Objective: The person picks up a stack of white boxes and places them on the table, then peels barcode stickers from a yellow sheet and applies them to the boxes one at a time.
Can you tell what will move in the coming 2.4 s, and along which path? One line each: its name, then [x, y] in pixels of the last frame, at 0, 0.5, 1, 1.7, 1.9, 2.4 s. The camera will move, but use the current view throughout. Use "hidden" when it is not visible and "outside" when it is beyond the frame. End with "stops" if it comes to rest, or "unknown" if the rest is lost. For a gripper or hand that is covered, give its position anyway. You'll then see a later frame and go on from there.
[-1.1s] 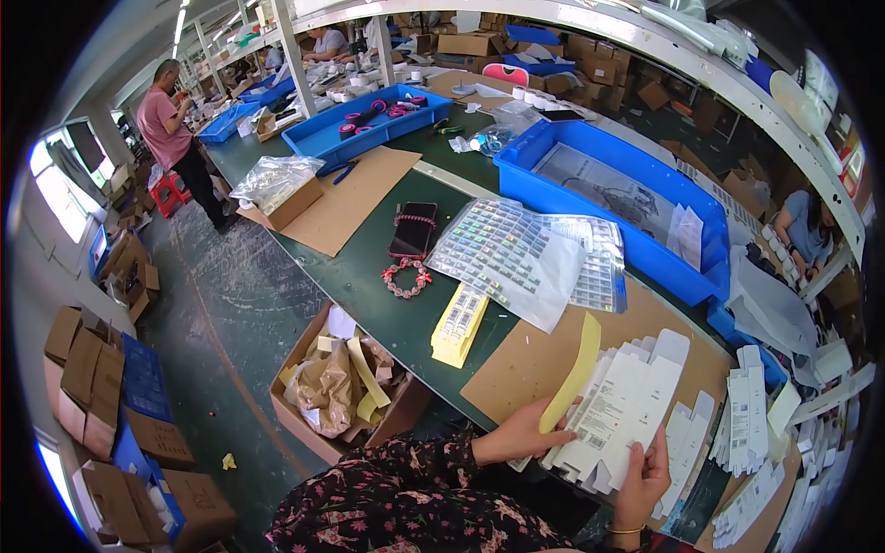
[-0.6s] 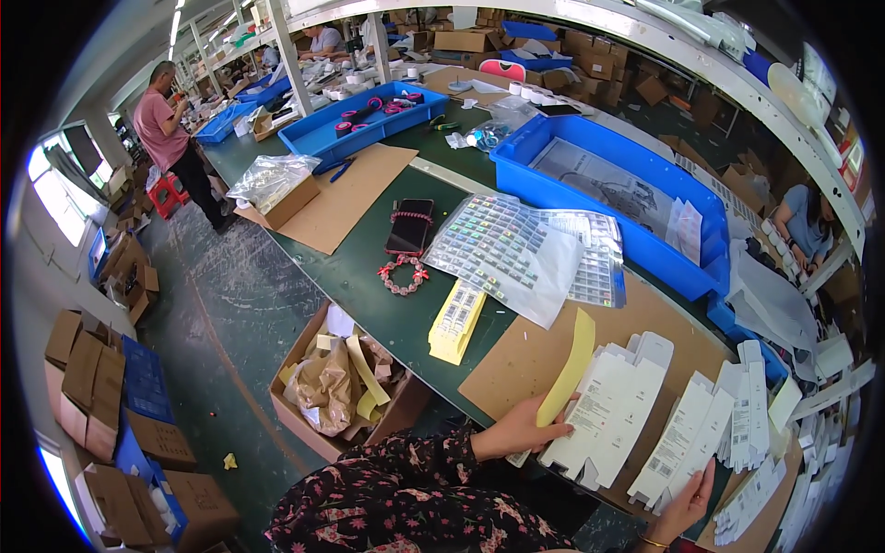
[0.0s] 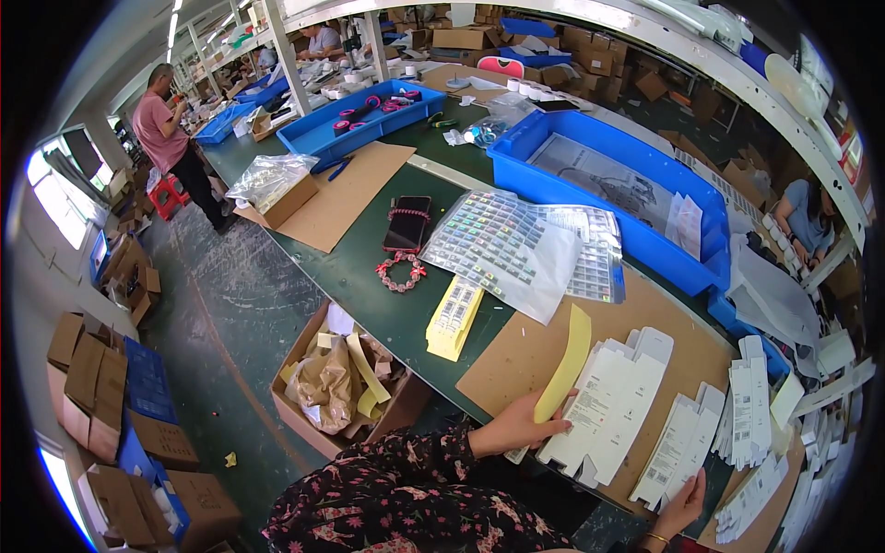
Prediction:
yellow sticker backing sheet: [568, 366] [567, 365] [567, 365] [567, 366] [569, 365] [334, 88]

